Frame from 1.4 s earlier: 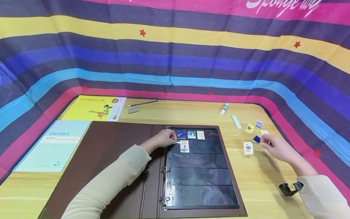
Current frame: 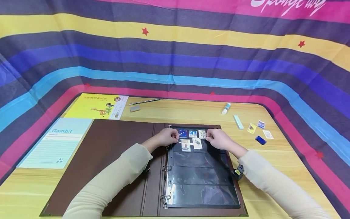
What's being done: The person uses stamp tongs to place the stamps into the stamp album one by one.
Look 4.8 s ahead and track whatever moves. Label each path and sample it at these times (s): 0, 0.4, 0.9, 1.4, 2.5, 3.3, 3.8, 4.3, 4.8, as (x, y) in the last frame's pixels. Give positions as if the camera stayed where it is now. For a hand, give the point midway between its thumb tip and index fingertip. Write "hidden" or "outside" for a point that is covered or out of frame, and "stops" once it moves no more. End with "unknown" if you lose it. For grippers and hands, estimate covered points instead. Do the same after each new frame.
metal stamp tongs: (205, 138) (203, 136) (203, 138) (212, 131) (265, 139) (265, 148) (267, 144) (265, 143) (236, 128)
dark blue stamp: (261, 141) (261, 141) (261, 141) (261, 141) (260, 140) (257, 143) (257, 142) (255, 146) (228, 132)
right hand: (208, 139) (206, 137) (205, 138) (215, 132) (269, 142) (270, 150) (273, 150) (270, 145) (240, 130)

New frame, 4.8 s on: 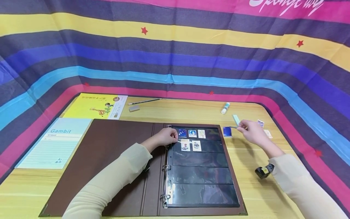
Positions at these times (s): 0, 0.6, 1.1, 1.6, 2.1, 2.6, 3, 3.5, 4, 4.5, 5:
metal stamp tongs: (235, 128) (213, 132) (215, 136) (213, 138) (214, 136) (231, 130) (253, 127) (257, 131) (265, 140) stops
dark blue stamp: (227, 131) (206, 136) (208, 143) (208, 145) stops
yellow stamp: (251, 128) (251, 128) (251, 128) (251, 128) (251, 128) (251, 128) (251, 128) (251, 128) (256, 137) (256, 136) (253, 139)
left hand: (176, 141) (176, 141) (176, 141) (176, 141) (176, 141) (176, 149) (176, 154) stops
right hand: (239, 129) (216, 134) (218, 138) (216, 138) (217, 137) (234, 131) (258, 130) (261, 134) (270, 143) stops

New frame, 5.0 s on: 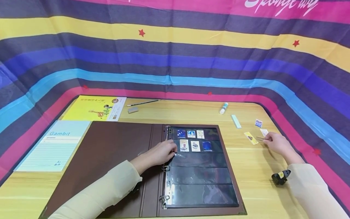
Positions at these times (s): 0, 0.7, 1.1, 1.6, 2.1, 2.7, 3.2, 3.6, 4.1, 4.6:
metal stamp tongs: (262, 139) (263, 143) (262, 144) (247, 134) (206, 139) (197, 151) (191, 149) (188, 152) (185, 150) (183, 152)
yellow stamp: (251, 138) (251, 138) (250, 143) (234, 134) (194, 143) (185, 156) (185, 156) (184, 159) stops
right hand: (266, 143) (267, 148) (268, 148) (253, 137) (210, 140) (201, 152) (193, 150) (191, 152) (187, 148) (184, 150)

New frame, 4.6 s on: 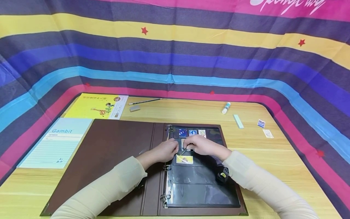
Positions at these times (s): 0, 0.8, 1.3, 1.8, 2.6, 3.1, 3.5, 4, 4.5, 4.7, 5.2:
metal stamp tongs: (184, 151) (245, 125) (272, 135) (273, 138) (272, 139) (240, 133) (213, 141) (208, 149) (205, 148) stops
pale cream stamp: hidden hidden (267, 133) (261, 137) (260, 138) (228, 135) (203, 145) (199, 154) (199, 154) (199, 156) (199, 157)
right hand: (185, 150) (249, 127) (278, 139) (277, 142) (277, 141) (245, 135) (217, 142) (212, 150) (208, 148) (207, 150) (207, 150)

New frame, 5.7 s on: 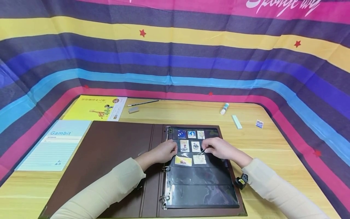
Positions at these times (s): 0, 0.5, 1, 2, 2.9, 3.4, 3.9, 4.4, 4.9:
metal stamp tongs: (203, 151) (206, 152) (221, 136) (261, 130) (264, 133) (265, 135) (264, 137) (264, 136) (261, 128)
blue and white patterned stamp: (259, 124) (259, 124) (259, 124) (256, 127) (255, 130) (255, 132) (255, 132) (255, 137) (250, 129)
right hand: (205, 152) (208, 152) (225, 136) (265, 132) unknown

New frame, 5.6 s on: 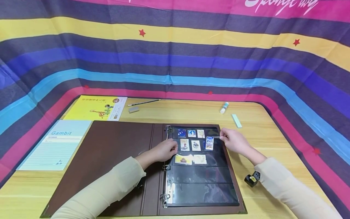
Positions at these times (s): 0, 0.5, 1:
metal stamp tongs: (218, 137) (218, 150) hidden
blue and white patterned stamp: (209, 143) (212, 156) hidden
right hand: (222, 139) (223, 150) unknown

